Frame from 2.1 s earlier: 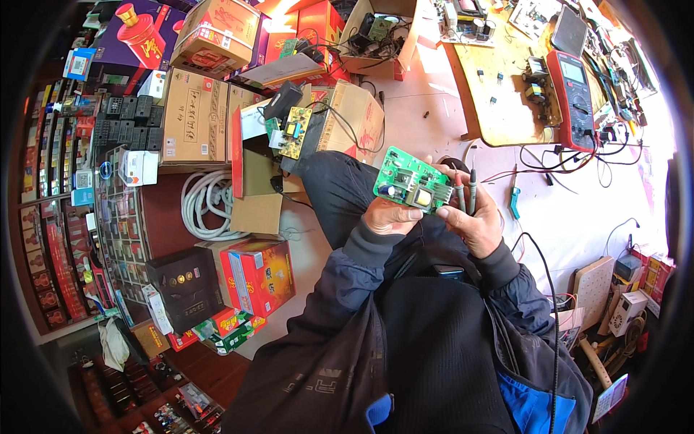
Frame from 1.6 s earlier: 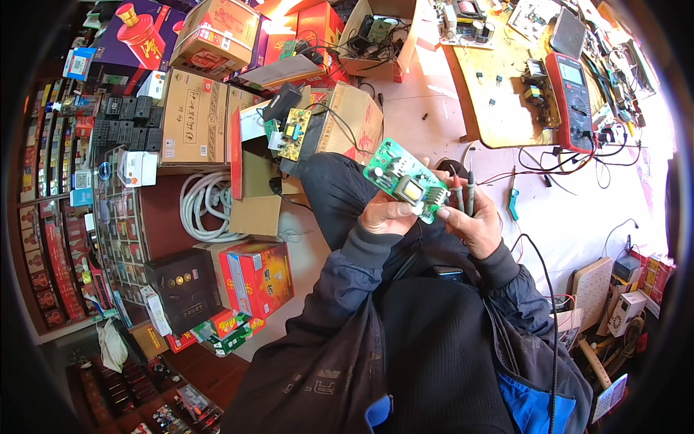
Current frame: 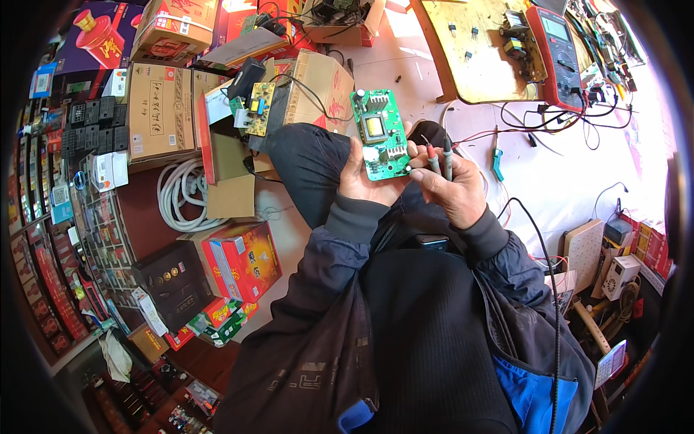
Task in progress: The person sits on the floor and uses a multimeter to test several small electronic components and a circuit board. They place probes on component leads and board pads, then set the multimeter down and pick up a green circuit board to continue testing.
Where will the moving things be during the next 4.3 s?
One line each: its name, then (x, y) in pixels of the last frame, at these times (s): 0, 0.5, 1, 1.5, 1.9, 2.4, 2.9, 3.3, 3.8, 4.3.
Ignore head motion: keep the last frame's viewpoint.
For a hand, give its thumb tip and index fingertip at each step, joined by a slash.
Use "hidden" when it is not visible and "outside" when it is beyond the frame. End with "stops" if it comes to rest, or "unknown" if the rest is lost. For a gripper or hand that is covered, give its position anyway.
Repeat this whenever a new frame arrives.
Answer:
left hand: (341, 136)/(407, 125) (342, 140)/(404, 125) (353, 140)/(403, 125) (356, 146)/(401, 126) (355, 147)/(403, 129) (356, 147)/(400, 128) (356, 149)/(408, 133) (356, 148)/(407, 134) (367, 165)/(405, 133) (358, 155)/(406, 133)
right hand: (417, 173)/(413, 166) (416, 174)/(414, 165) (419, 173)/(420, 152) (415, 178)/(419, 164) stops

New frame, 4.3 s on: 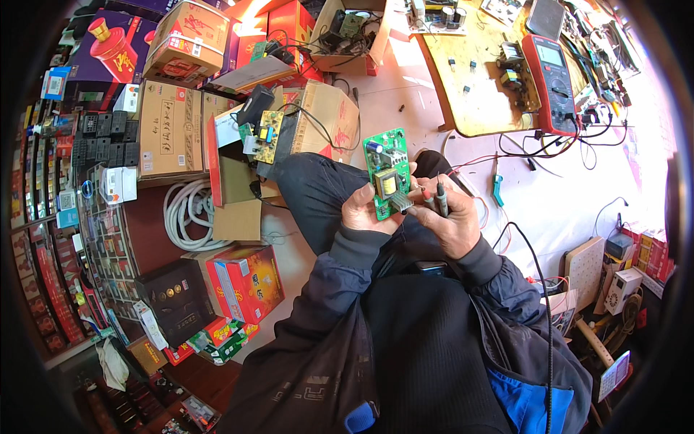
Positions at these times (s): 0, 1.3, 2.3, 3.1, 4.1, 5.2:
green circuit board: (388, 174) (387, 171) (256, 144) stops
red multimeter probe: (428, 201) (441, 185) (426, 189) (444, 176) (433, 245) (383, 250)
black multimeter probe: (442, 200) (454, 185) (438, 190) (456, 179) (444, 256) (536, 326)
left hand: (362, 187)/(408, 165) (351, 171)/(405, 163) (238, 146)/(259, 140) (370, 202)/(373, 181) (435, 251)/(435, 234) (392, 251)/(377, 215)
right hand: (414, 213)/(416, 198) (425, 194)/(425, 180) (413, 198)/(412, 191) (447, 196)/(445, 159) (433, 281)/(433, 244) (532, 314)/(554, 312)

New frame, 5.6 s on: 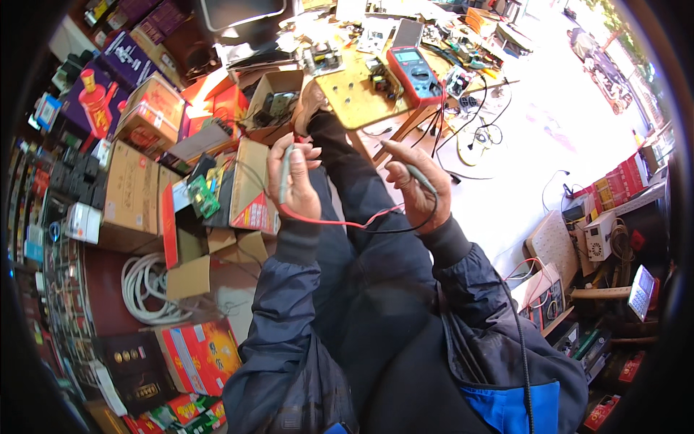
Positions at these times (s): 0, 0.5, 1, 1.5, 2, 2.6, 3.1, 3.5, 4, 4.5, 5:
red multimeter probe: (285, 171) (282, 136) (309, 133) (318, 134) stops
black multimeter probe: (416, 174) (405, 134) (388, 121) stops
left hand: (290, 151)/(287, 137) (291, 119)/(294, 116) (320, 122)/(323, 119) (334, 122)/(334, 119) stops
right hand: (396, 166)/(392, 145) (388, 124)/(393, 120) (371, 114)/(377, 112) (371, 119)/(375, 114) stops

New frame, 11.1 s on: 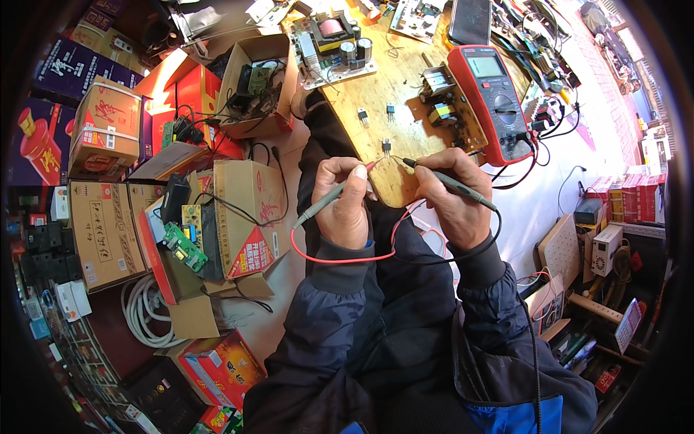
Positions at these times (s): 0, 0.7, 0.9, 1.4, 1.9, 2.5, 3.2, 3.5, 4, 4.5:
red multimeter probe: (330, 196) (329, 196) (330, 197) (325, 198) (370, 242) (381, 260) (443, 258) (533, 263) (537, 245) (494, 224)
black multimeter probe: (451, 183) (451, 183) (451, 184) (451, 185) (421, 233) (398, 246) (376, 248) (276, 237) (247, 233) (305, 234)
left hand: (359, 169)/(356, 166) (362, 170)/(356, 166) (359, 169)/(356, 165) (351, 169)/(349, 165) (404, 237)/(374, 189) (407, 258)/(393, 202) (363, 241)/(331, 192) (261, 241)/(232, 198) (259, 231)/(245, 201) (330, 221)/(328, 185)
right hand: (422, 175)/(423, 169) (422, 176)/(423, 170) (422, 172)/(424, 168) (424, 173)/(427, 162) (411, 236)/(409, 196) (444, 266)/(424, 250) (446, 315)/(432, 322) (495, 306)/(501, 319) (519, 275)/(540, 272) (482, 237)/(512, 240)

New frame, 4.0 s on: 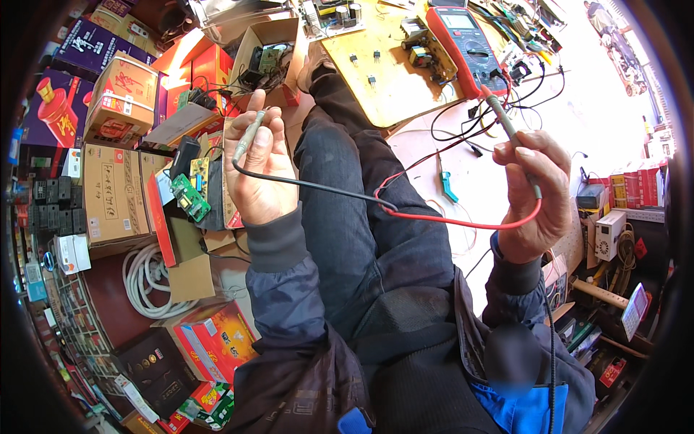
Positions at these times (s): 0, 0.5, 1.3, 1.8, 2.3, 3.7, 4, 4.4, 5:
red multimeter probe: (509, 130) (467, 122) (338, 141) (345, 132) (361, 146) (202, 187) (347, 140) (390, 144) (558, 98)
black multimeter probe: (249, 135) (298, 128) (384, 146) (358, 116) (343, 144) (602, 133) (339, 174) (345, 187) (248, 161)
left hand: (260, 133)/(252, 108) (319, 116)/(319, 92) (322, 144)/(344, 120) (320, 132)/(340, 121) (363, 150)/(378, 120) (179, 166)/(219, 149) (351, 155)/(359, 114) (352, 151)/(373, 115) (226, 140)/(267, 116)
right hand: (501, 169)/(518, 154) (458, 138)/(486, 133) (421, 175)/(400, 137) (423, 202)/(413, 155) (408, 190)/(403, 151) (603, 139)/(587, 102) (381, 204)/(380, 180) (417, 166)/(410, 141) (567, 140)/(554, 94)

